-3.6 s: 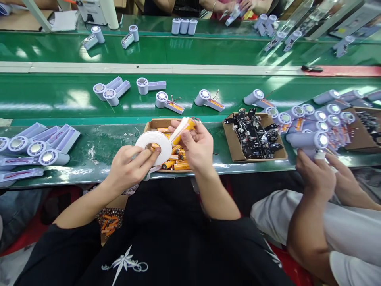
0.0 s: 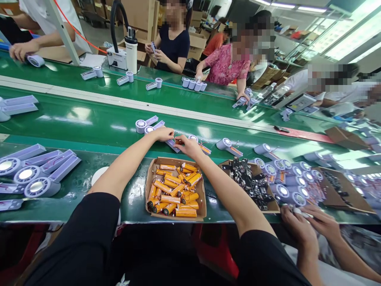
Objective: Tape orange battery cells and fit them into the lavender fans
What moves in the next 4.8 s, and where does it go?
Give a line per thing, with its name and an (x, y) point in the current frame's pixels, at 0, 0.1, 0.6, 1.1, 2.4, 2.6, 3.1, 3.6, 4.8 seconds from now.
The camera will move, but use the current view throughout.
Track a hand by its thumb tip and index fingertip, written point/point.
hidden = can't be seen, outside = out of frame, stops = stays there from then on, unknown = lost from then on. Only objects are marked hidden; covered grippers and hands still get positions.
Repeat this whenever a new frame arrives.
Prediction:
white tape roll: (100, 176) (100, 176) (100, 176) (100, 176) (123, 189) (129, 191) (137, 192) (149, 194) hidden
orange battery cell: (178, 141) (180, 140) (177, 145) hidden (219, 150) stops
orange battery cell: hidden hidden hidden hidden hidden (170, 192) (189, 222) (196, 207) (257, 240)
lavender handheld fan: (171, 144) (173, 144) (176, 145) (186, 146) (212, 147) stops
lavender handheld fan: (146, 123) (146, 123) (146, 123) (146, 123) (146, 123) (146, 123) (146, 123) (146, 123) (181, 123)
left hand: (173, 138)/(170, 139) (173, 138)/(171, 139) (176, 135)/(175, 135) (179, 135)/(179, 130) (116, 207)/(129, 204) (121, 206)/(136, 201) (126, 207)/(143, 202) (143, 210)/(159, 202) (174, 135)/(174, 126)
right hand: (174, 146)/(174, 139) (175, 146)/(175, 138) (175, 148)/(173, 141) (180, 142)/(180, 140) (154, 184)/(159, 181) (160, 173)/(161, 178) (170, 206)/(165, 192) (177, 194)/(177, 175) (240, 231)/(247, 220)

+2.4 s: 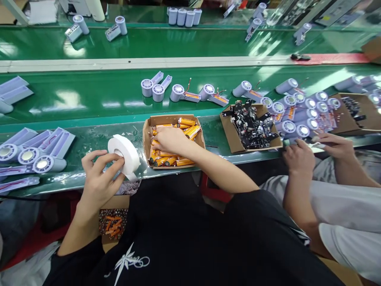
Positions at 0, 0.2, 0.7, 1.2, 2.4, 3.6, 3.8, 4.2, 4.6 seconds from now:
white tape roll: (124, 156) (130, 156) (139, 155) (149, 154) hidden (115, 149) (115, 149) (115, 149) (109, 145)
orange battery cell: hidden (162, 139) (169, 146) (177, 137) (228, 165) (153, 107) (162, 105) (182, 101) (182, 101)
lavender handheld fan: (151, 83) (151, 83) (151, 83) (151, 83) (166, 74) (148, 104) (151, 101) (179, 93) (179, 93)
left hand: (119, 168)/(127, 162) (123, 167)/(134, 159) (128, 167)/(143, 160) (144, 166)/(157, 157) (165, 92)/(165, 82) (147, 95)/(148, 96) (148, 93)/(150, 93) (122, 134)/(123, 129) (113, 159)/(116, 151)
right hand: (152, 146)/(158, 143) (154, 131)/(156, 137) (164, 154)/(159, 145) (170, 142)/(170, 127) (240, 167)/(247, 158) (150, 110)/(148, 104) (153, 108)/(150, 102) (170, 135)/(165, 135) (151, 154)/(148, 146)

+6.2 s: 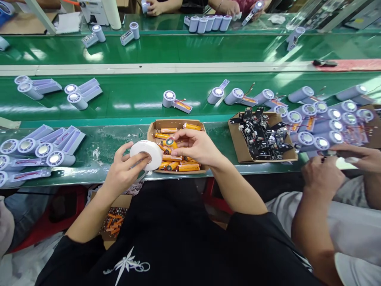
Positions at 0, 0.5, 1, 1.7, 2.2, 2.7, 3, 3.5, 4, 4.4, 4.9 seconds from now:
white tape roll: (146, 155) (152, 153) (142, 168) (113, 147) stops
orange battery cell: (171, 143) (177, 148) (253, 113) (281, 157) (251, 157) (195, 82) (150, 77) (151, 94) (157, 105) hidden hidden
lavender handheld fan: (218, 92) (218, 92) (218, 92) (250, 77) (178, 87) (151, 98) (155, 100) (157, 107) (162, 110) (166, 110) (168, 107)
left hand: (137, 164)/(149, 161) (142, 161)/(155, 157) (140, 174)/(145, 168) (239, 91)/(237, 78) (155, 100)/(160, 97) (147, 105)/(148, 104) (153, 107)/(153, 106) (159, 98)/(160, 99) (164, 98)/(165, 98) (165, 95)/(166, 95) (170, 95)/(171, 94)
right hand: (169, 154)/(169, 139) (167, 160)/(163, 137) (224, 127)/(239, 109) (225, 164)/(224, 154) (216, 161)/(218, 150) (188, 116)/(194, 95) (160, 95)/(160, 81) (161, 106)/(159, 97) (163, 111)/(163, 106) (163, 108)/(164, 107) (166, 111)/(168, 107)

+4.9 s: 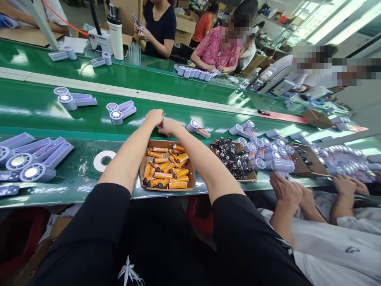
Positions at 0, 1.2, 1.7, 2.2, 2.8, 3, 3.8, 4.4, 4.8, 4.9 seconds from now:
white tape roll: (105, 161) (119, 156) (122, 159) (136, 168) (147, 169) (152, 176) (105, 160) stops
orange battery cell: hidden hidden (159, 156) (159, 165) (168, 158) (172, 157) (203, 164) (165, 122) (163, 130) (167, 130)
lavender handheld fan: (162, 129) (193, 126) stops
lavender handheld fan: (122, 114) (122, 114) (122, 114) (122, 114) (122, 114) (122, 114) (155, 116) (162, 128) (162, 129) (166, 126)
left hand: (164, 118)/(164, 118) (115, 171)/(123, 162) (120, 172)/(128, 166) (129, 178)/(143, 172) (144, 178)/(157, 170) (158, 193)/(166, 189) (156, 123)/(156, 120) (163, 121)/(161, 124) (166, 121)/(165, 123) (167, 120)/(167, 121)
right hand: (160, 131)/(161, 128) (129, 208)/(132, 204) (158, 150)/(154, 149) (163, 166)/(156, 148) (166, 162)/(170, 141) (175, 157)/(186, 140) (210, 166)/(215, 155) (166, 127)/(164, 119) (164, 132)/(163, 127) (166, 133)/(165, 127)

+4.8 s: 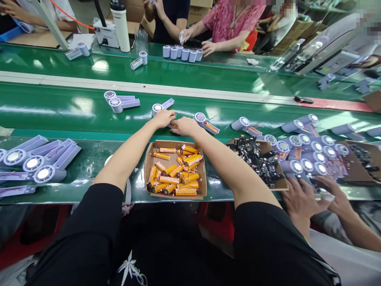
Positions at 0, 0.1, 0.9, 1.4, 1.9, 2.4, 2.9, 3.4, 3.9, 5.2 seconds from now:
white tape roll: (110, 161) (110, 161) (114, 160) (111, 161) (128, 165) (145, 179) (155, 181) (146, 200) (122, 172) (122, 172)
orange battery cell: (173, 126) (177, 126) (207, 127) stops
orange battery cell: hidden hidden hidden hidden hidden hidden hidden (269, 159) (281, 199) (164, 120)
lavender handheld fan: (171, 126) (175, 122) (192, 119) stops
lavender handheld fan: (162, 106) (162, 106) (162, 106) (162, 106) (162, 106) (162, 106) (162, 106) (162, 106) (162, 106) (163, 125)
left hand: (174, 117)/(174, 118) (175, 116)/(176, 117) (112, 174)/(114, 168) (111, 176)/(116, 167) (121, 178)/(129, 171) (132, 187)/(146, 185) (141, 187)/(158, 187) (138, 207)/(146, 206) (176, 118)/(184, 109) (169, 121)/(169, 121)
right hand: (172, 130)/(171, 124) (174, 131)/(173, 124) (145, 164)/(146, 161) (140, 203)/(142, 202) unknown

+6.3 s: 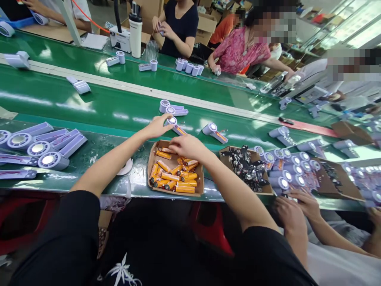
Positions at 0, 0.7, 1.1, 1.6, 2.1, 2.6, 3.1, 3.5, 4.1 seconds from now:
white tape roll: (125, 166) (129, 159) (129, 158) (142, 162) (143, 162) (155, 172) (167, 181) (179, 176) (135, 167)
orange battery cell: hidden hidden hidden hidden (169, 149) (183, 173) (181, 174) (196, 170) (260, 150)
lavender handheld fan: (174, 125) (189, 135) stops
left hand: (171, 126)/(172, 119) (126, 171)/(130, 165) (126, 170)/(133, 165) (135, 174)/(144, 168) (135, 173)/(143, 168) (144, 179)/(158, 179) (155, 186)/(172, 188) (168, 184)/(181, 184) (133, 183)/(142, 179)
right hand: (170, 143)/(170, 143) (154, 174)/(155, 172) (148, 195)/(149, 193) (153, 155)/(154, 155) (167, 141)/(167, 144) (182, 166)/(177, 157) (172, 173)/(177, 174) (194, 178)/(189, 159) (251, 154)/(260, 140)

